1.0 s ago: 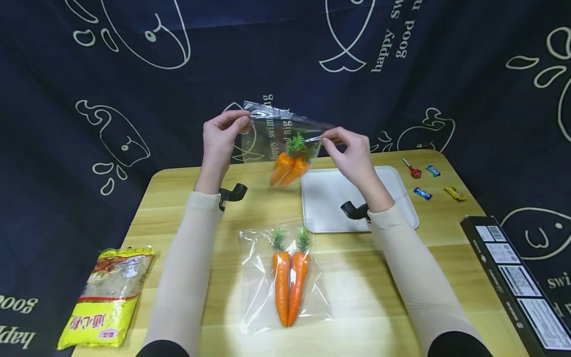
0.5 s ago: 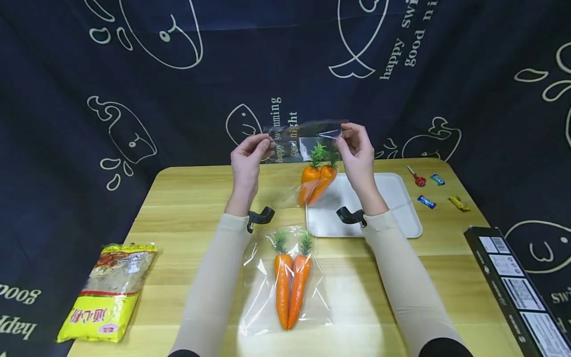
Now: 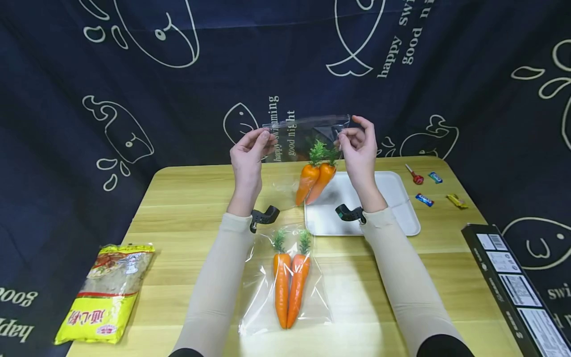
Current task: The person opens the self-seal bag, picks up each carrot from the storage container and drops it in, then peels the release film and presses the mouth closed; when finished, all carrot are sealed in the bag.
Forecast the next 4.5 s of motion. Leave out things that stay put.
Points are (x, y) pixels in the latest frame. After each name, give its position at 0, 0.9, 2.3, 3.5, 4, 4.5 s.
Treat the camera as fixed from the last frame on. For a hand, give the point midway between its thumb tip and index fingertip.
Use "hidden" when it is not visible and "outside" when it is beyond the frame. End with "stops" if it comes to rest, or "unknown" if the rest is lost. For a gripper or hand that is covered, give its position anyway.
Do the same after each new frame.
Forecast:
clear self-seal bag with two carrots: (309, 167) (302, 177) (302, 175) (302, 175) (302, 171) (299, 171)
thin clear release film strip: hidden hidden hidden hidden (300, 130) (318, 124)
left hand: (273, 130) (285, 131) (293, 136) (295, 139) (286, 136) (265, 129)
right hand: (351, 124) (288, 129) (294, 135) (307, 137) (320, 128) (354, 121)

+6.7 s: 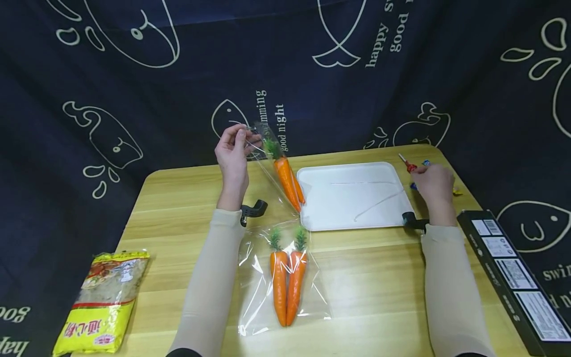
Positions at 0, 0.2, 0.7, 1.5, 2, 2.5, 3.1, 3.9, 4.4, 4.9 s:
clear self-seal bag with two carrots: (280, 171) (282, 170) (289, 170) (295, 170) (298, 170) (298, 170) (299, 170) (299, 174) stops
left hand: (249, 127) (253, 126) (266, 128) (257, 126) (254, 128) (261, 127) (262, 129) (268, 136) (266, 141) (273, 142)
right hand: (419, 172) (399, 153) (307, 129) (324, 128) (336, 129) (328, 123) (339, 122) (335, 134) (336, 139) (322, 138)

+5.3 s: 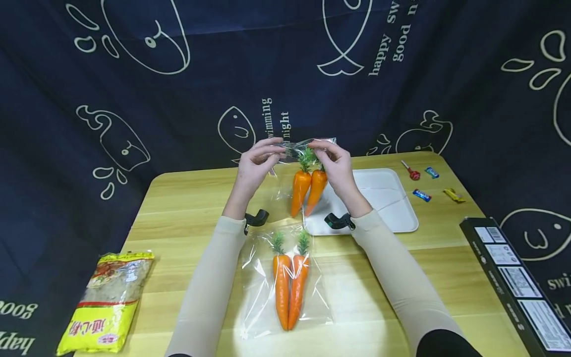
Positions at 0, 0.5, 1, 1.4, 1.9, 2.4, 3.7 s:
clear self-seal bag with two carrots: (302, 180) (301, 181) (300, 179) (301, 180) (314, 181) (353, 228) (360, 264)
left hand: (285, 152) (291, 148) (287, 147) (285, 147) (292, 146) (327, 178) (304, 226)
right hand: (317, 146) (311, 144) (314, 143) (324, 145) (347, 147) (382, 177) (382, 214)

